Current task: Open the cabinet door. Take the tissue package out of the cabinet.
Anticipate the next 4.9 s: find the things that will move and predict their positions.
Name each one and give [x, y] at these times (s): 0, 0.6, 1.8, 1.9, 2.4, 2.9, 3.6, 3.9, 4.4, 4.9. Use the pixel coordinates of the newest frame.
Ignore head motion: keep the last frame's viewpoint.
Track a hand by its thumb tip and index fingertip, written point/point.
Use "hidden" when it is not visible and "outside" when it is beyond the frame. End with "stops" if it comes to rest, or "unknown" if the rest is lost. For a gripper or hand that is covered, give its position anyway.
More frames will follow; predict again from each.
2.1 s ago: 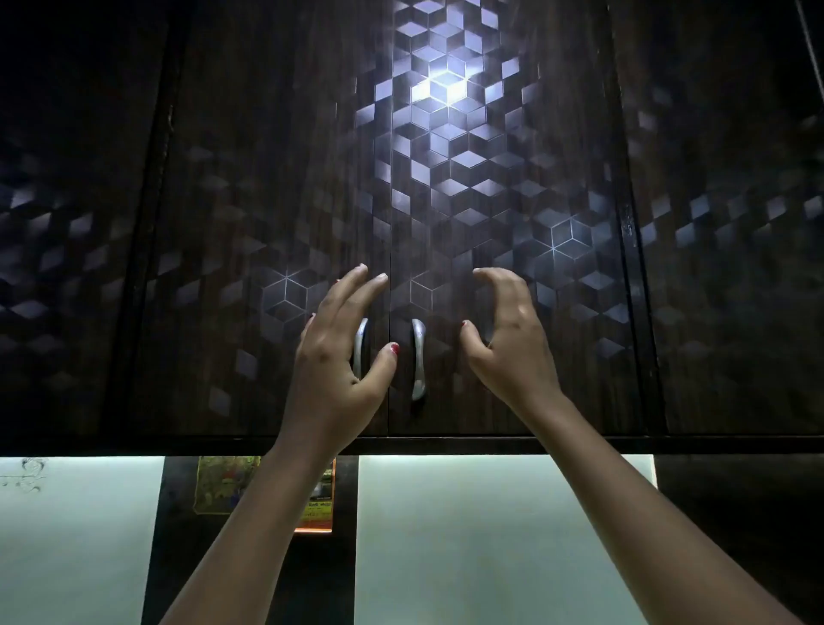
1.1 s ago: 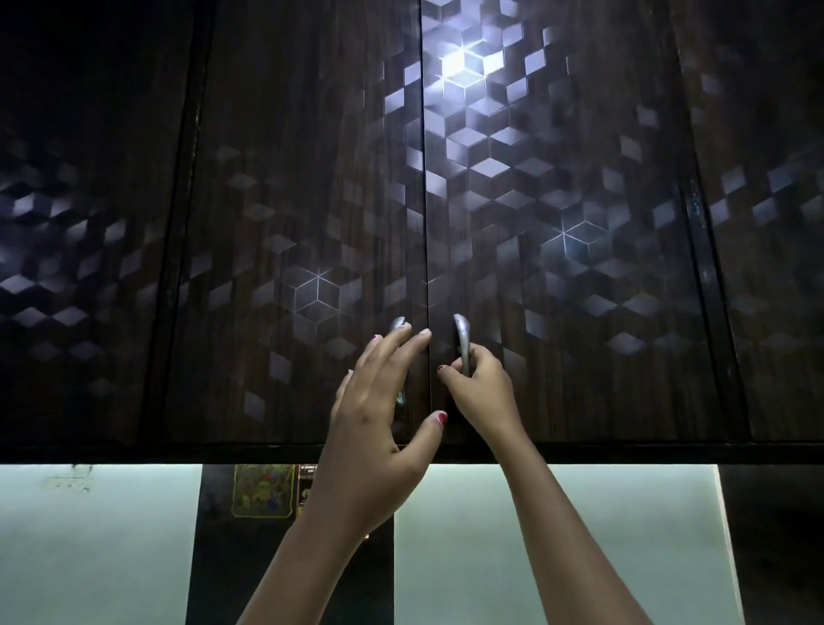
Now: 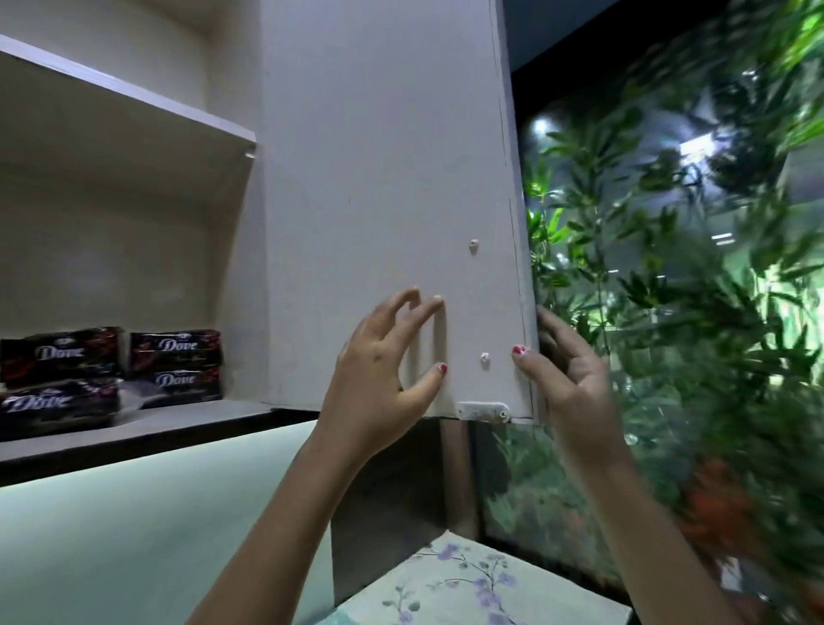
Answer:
dark patterned cabinet door with white inside: [393, 206] [433, 233] outside stops
left hand: [450, 366]/[447, 296] [461, 372]/[457, 316] outside outside unknown
right hand: [513, 349]/[529, 300] [537, 353]/[543, 314] outside outside unknown

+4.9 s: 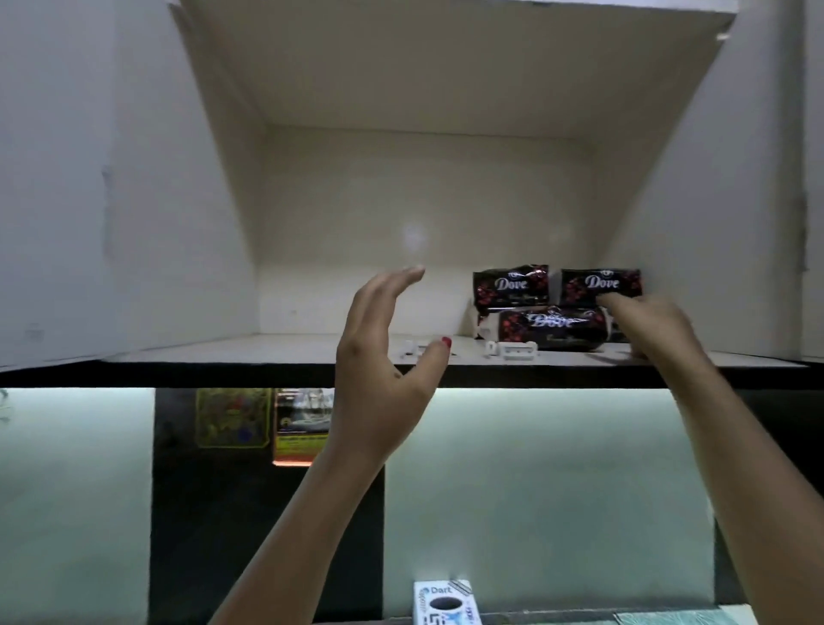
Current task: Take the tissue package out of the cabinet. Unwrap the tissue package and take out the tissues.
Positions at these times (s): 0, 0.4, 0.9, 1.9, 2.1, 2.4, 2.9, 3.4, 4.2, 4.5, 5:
black and clear Dove tissue wrapper: [551, 327] [522, 320] [516, 332] outside outside outside outside outside stops
stack of white tissues: hidden hidden [581, 332] outside outside outside outside outside outside stops
white Dart tissue box with oval slot: [445, 606] [445, 606] [445, 606] [445, 606] [445, 606] [445, 606] [445, 606] [445, 606] [445, 606] [450, 613] outside
left hand: [444, 336]/[432, 265] [523, 312]/[515, 265] [573, 417]/[480, 376] outside outside outside outside outside outside outside/[446, 600] outside
right hand: [600, 295]/[608, 317] [560, 296]/[563, 306] [607, 383]/[650, 351] outside outside outside outside outside outside outside outside

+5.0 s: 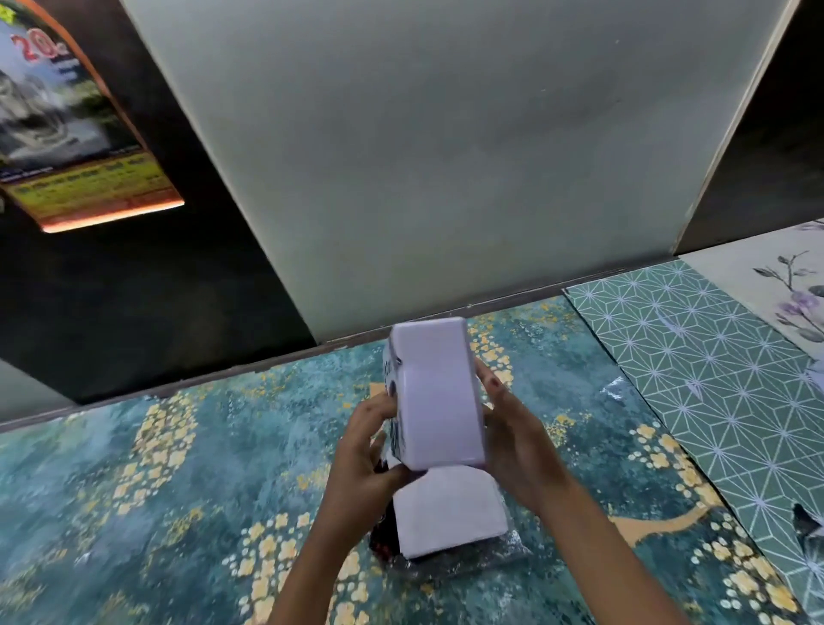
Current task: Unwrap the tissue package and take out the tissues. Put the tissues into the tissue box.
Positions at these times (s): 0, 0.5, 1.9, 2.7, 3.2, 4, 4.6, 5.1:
stack of white tissues: [448, 512] [448, 512] [448, 512] [436, 495] [438, 496] [268, 511] [282, 498] [275, 507]
white Dart tissue box with oval slot: [434, 393] [407, 500] [278, 516] [266, 548] stops
square lavender box lid with four black feet: [476, 390] [451, 486] [565, 459] [557, 476] stops
left hand: [432, 470]/[424, 411] [425, 554]/[404, 453] [237, 514]/[288, 499] [445, 511]/[420, 488] [441, 485]/[423, 474] [259, 504]/[249, 514] [283, 499]/[236, 494] [271, 532]/[254, 466]
right hand: [467, 397]/[455, 357] [433, 502]/[431, 401] [591, 438]/[569, 439] [449, 523]/[458, 451] [450, 525]/[463, 449] [318, 482]/[313, 462] [316, 481]/[320, 430] [295, 492]/[278, 439]

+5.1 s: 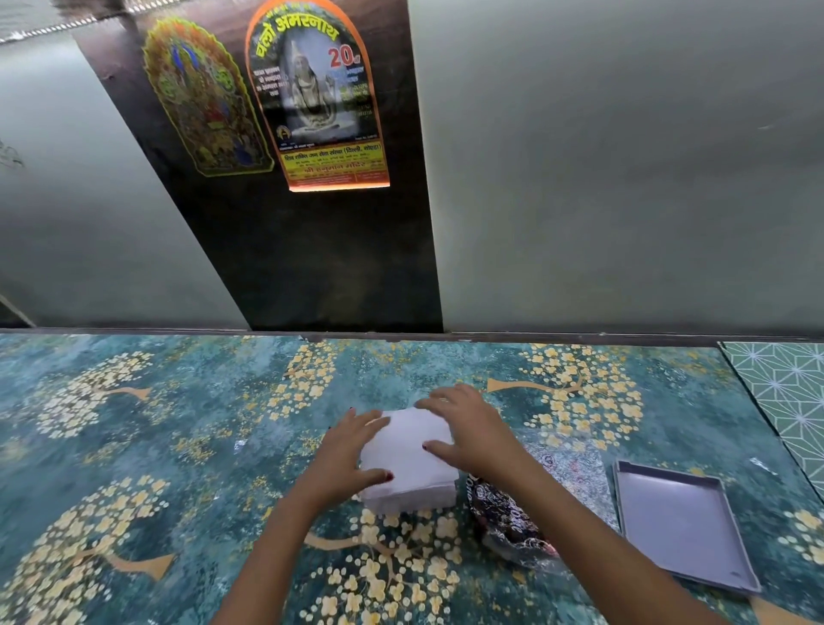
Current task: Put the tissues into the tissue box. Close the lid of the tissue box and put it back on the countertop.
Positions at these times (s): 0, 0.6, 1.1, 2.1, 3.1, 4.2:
white Dart tissue box with oval slot: [408, 474] [408, 474] [408, 474] [467, 497] [465, 506] [455, 506]
square lavender box lid with four black feet: [682, 524] [682, 524] [682, 524] [574, 440] [461, 480] [451, 481]
left hand: [394, 470]/[388, 412] [391, 488]/[389, 432] [373, 467]/[367, 439] [425, 497]/[414, 474] [444, 485]/[416, 442] [422, 487]/[402, 449]
right hand: [424, 443]/[417, 396] [432, 470]/[426, 437] [517, 456]/[505, 433] [636, 443]/[622, 443] [498, 456]/[494, 448] [477, 467]/[490, 434]

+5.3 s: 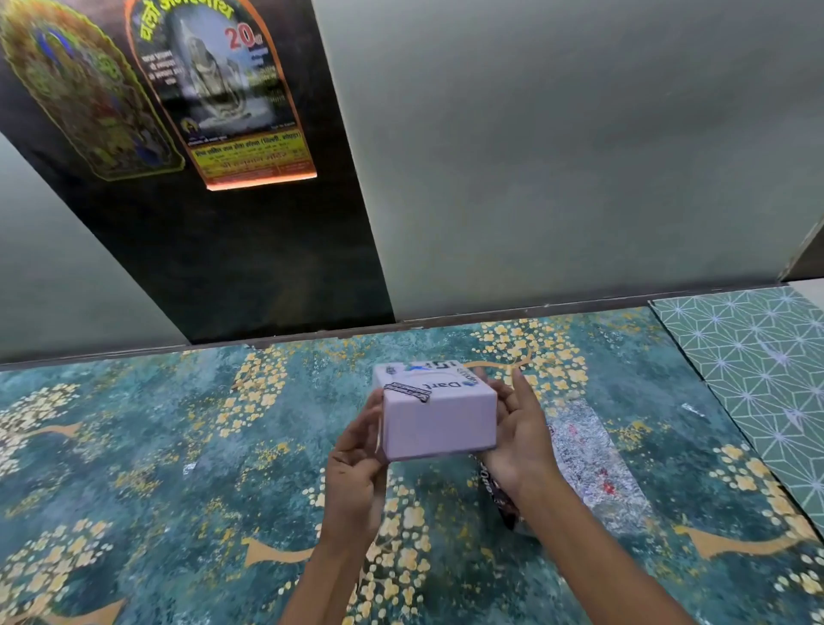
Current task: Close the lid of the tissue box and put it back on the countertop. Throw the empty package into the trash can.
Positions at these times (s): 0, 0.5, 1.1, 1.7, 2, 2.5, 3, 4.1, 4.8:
black and clear Dove tissue wrapper: [573, 470] [573, 470] [573, 470] [573, 470] [573, 470] [542, 539] outside hidden hidden
white Dart tissue box with oval slot: [435, 410] [450, 378] [431, 326] [432, 323] [432, 326] [432, 326] [432, 326] [432, 326] hidden
square lavender box lid with four black feet: [440, 452] [453, 415] hidden hidden hidden hidden hidden hidden hidden
left hand: [387, 461]/[390, 405] [402, 378]/[415, 382] [416, 342]/[412, 324] [413, 342]/[410, 343] [401, 358]/[408, 356] [537, 562]/[550, 489] outside unknown
right hand: [505, 373]/[480, 385] [449, 377]/[467, 358] [458, 354]/[453, 312] [448, 365]/[454, 322] [471, 379]/[490, 324] [571, 537]/[543, 496] outside unknown

